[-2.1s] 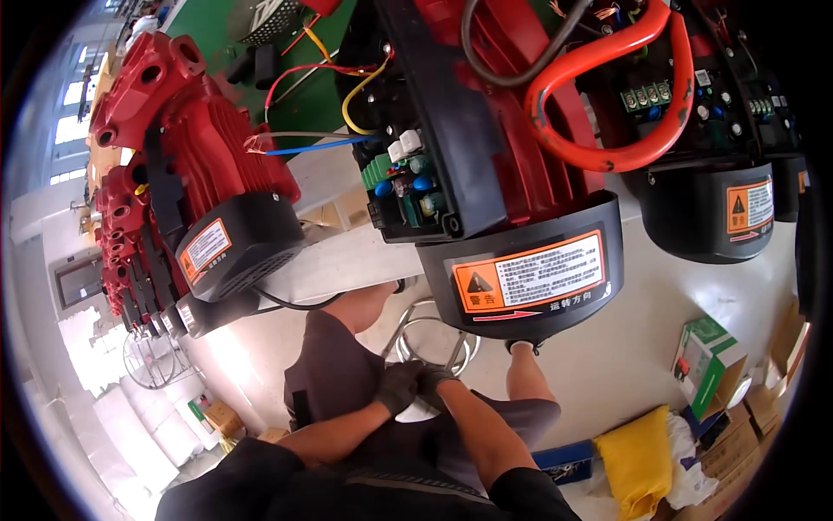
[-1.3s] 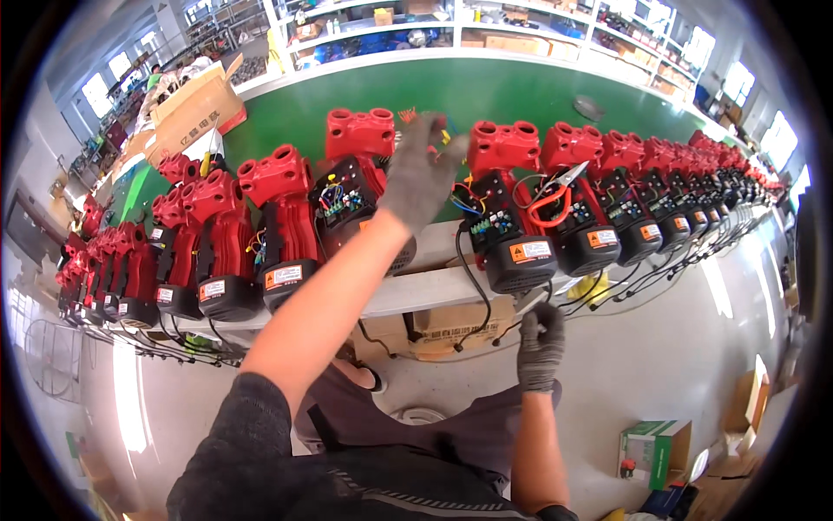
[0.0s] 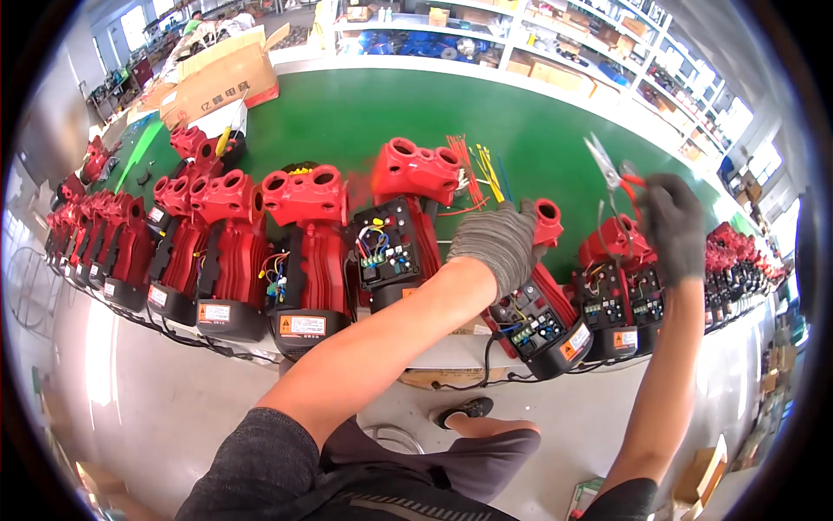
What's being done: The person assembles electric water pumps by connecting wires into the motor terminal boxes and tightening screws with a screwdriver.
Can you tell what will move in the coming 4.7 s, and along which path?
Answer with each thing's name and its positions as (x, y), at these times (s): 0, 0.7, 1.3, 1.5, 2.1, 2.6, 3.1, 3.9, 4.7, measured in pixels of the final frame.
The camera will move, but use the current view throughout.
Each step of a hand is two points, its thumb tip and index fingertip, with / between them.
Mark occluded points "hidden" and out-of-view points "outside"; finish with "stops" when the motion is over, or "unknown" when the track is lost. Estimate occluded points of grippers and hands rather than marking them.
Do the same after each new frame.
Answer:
red and black water pump with open terminal box: (536, 302) (552, 316) (543, 318) (545, 318) (535, 296) stops
red-handled scissors: (621, 184) hidden hidden hidden hidden (550, 233) stops
screwdriver with orange and dark green handle: hidden hidden hidden hidden hidden (531, 244) (557, 292) (601, 390) (537, 336)
left hand: (538, 247)/(518, 214) (544, 252)/(524, 220) (547, 254)/(522, 225) (551, 257)/(530, 229) (544, 249)/(529, 203) (473, 254)/(479, 234) (474, 280)/(483, 265) (520, 339)/(516, 326) (511, 330)/(524, 318)
right hand: (654, 188)/(646, 189) (497, 202)/(480, 183) (525, 213)/(519, 210) (549, 215)/(544, 211) (533, 358)/(573, 313) (551, 259)/(548, 249) (520, 240)/(516, 233) (574, 392)/(581, 382) (530, 342)/(540, 331)

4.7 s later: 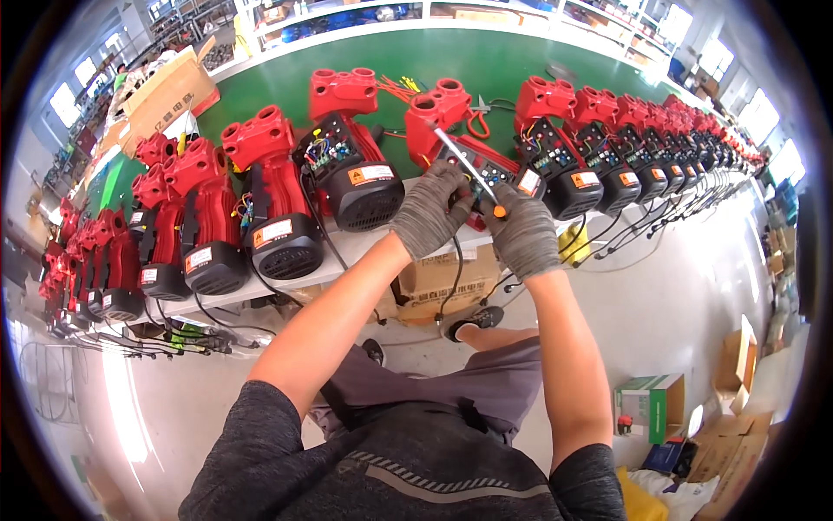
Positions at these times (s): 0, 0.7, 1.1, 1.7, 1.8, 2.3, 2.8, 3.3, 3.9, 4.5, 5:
screwdriver with orange and dark green handle: (492, 199) (521, 215) (506, 207) (476, 209) (480, 211) (489, 217) (500, 246) (495, 209) (490, 225) (492, 257) (536, 253)
right hand: (487, 206)/(494, 196) (503, 211)/(510, 189) (478, 205)/(481, 212) (493, 216)/(481, 196) (487, 216)/(484, 202) (484, 216)/(491, 196) (489, 207)/(479, 226) (485, 212)/(485, 203) (487, 218)/(490, 202) (488, 213)/(482, 227) (517, 207)/(547, 199)

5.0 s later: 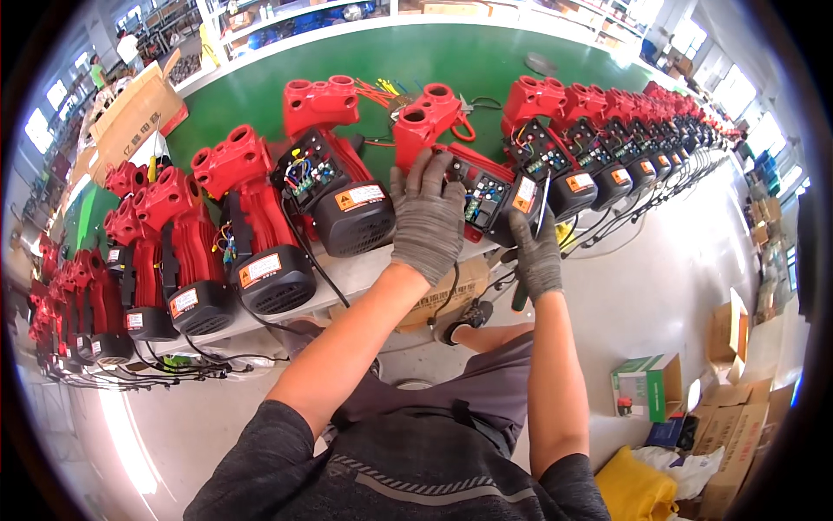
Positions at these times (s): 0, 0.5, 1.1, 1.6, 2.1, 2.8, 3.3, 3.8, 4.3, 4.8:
screwdriver with orange and dark green handle: (531, 258) (526, 240) (498, 369) (560, 336) (576, 255) (539, 230) (489, 235) (488, 236) (494, 238) (494, 242)
left hand: (458, 197)/(458, 181) (457, 191)/(450, 161) (449, 186)/(449, 178) (461, 197)/(463, 186) (454, 198)/(456, 191) (456, 203)/(456, 197) (458, 204)/(458, 196) (466, 203)/(463, 189) stops
right hand: (511, 214)/(537, 201) (507, 204)/(522, 190) (508, 315)/(499, 322) (555, 355)/(558, 321) (606, 273)/(659, 254) (560, 247)/(597, 230) (490, 282)/(502, 242) (514, 289)/(497, 229) (518, 276)/(511, 228) (514, 273)/(507, 236)

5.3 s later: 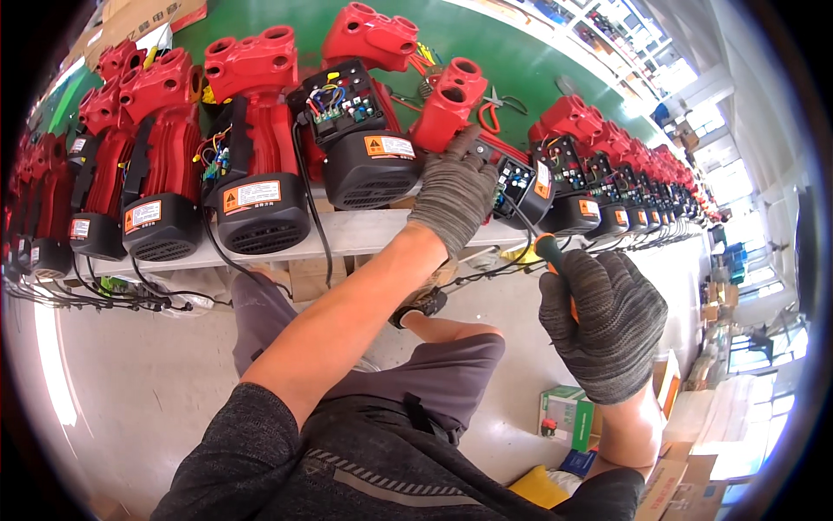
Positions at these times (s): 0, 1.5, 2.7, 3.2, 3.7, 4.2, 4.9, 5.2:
screwdriver with orange and dark green handle: (545, 244) (544, 241) (496, 285) (492, 287) (488, 290) (483, 292) (581, 335) (518, 365)
right hand: (548, 284)/(565, 241) (573, 289)/(564, 251) (500, 198)/(489, 220) (497, 208)/(501, 195) (499, 211)/(505, 189) (486, 187)/(474, 210) (629, 292)/(623, 273) (562, 309)/(557, 297)

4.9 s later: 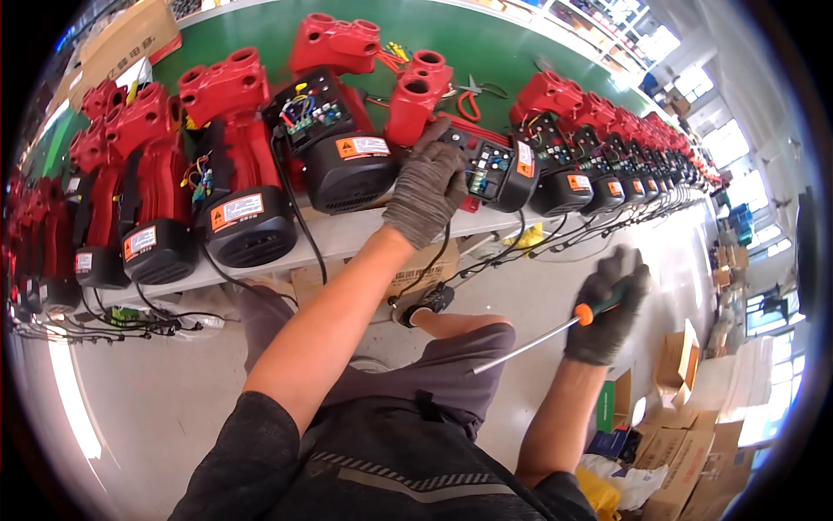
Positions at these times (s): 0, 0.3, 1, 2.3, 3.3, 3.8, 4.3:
screwdriver with orange and dark green handle: (583, 314) (522, 351) (524, 366) (532, 367) (577, 335) (565, 215) (552, 215)
left hand: (456, 174)/(460, 166) (458, 175)/(461, 167) (453, 172)/(460, 160) (462, 175)/(464, 167) (461, 172)/(465, 163) (462, 175)/(475, 151) (460, 173)/(471, 147)
right hand: (628, 263)/(619, 245) (561, 289)/(555, 278) (560, 309)/(557, 299) (568, 312)/(562, 301) (640, 317)/(622, 310) (600, 220)/(636, 235) (588, 217)/(616, 228)

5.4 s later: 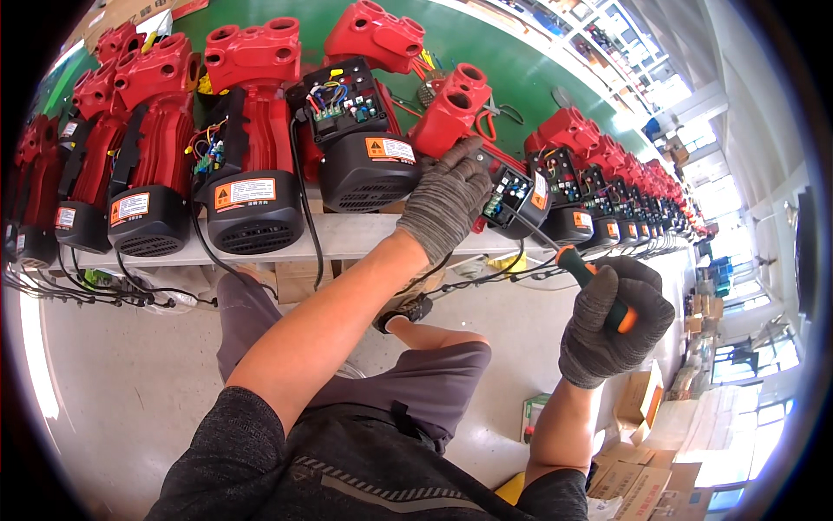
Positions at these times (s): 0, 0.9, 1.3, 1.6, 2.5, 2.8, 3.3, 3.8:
screwdriver with orange and dark green handle: (568, 257) (562, 253) (565, 252) (557, 253) (562, 255) (561, 254) (548, 255) (546, 258)
left hand: (471, 193)/(494, 151) (472, 196)/(486, 179) (472, 194)/(485, 180) (472, 195)/(485, 177) (473, 197)/(483, 188) (478, 197)/(483, 188) (480, 200)/(485, 192) (474, 194)/(483, 185)
right hand: (598, 268)/(617, 283) (589, 267)/(610, 279) (596, 265)/(614, 280) (585, 264)/(607, 277) (577, 270)/(608, 287) (577, 269)/(607, 283) (540, 283)/(573, 275) (534, 287)/(571, 281)

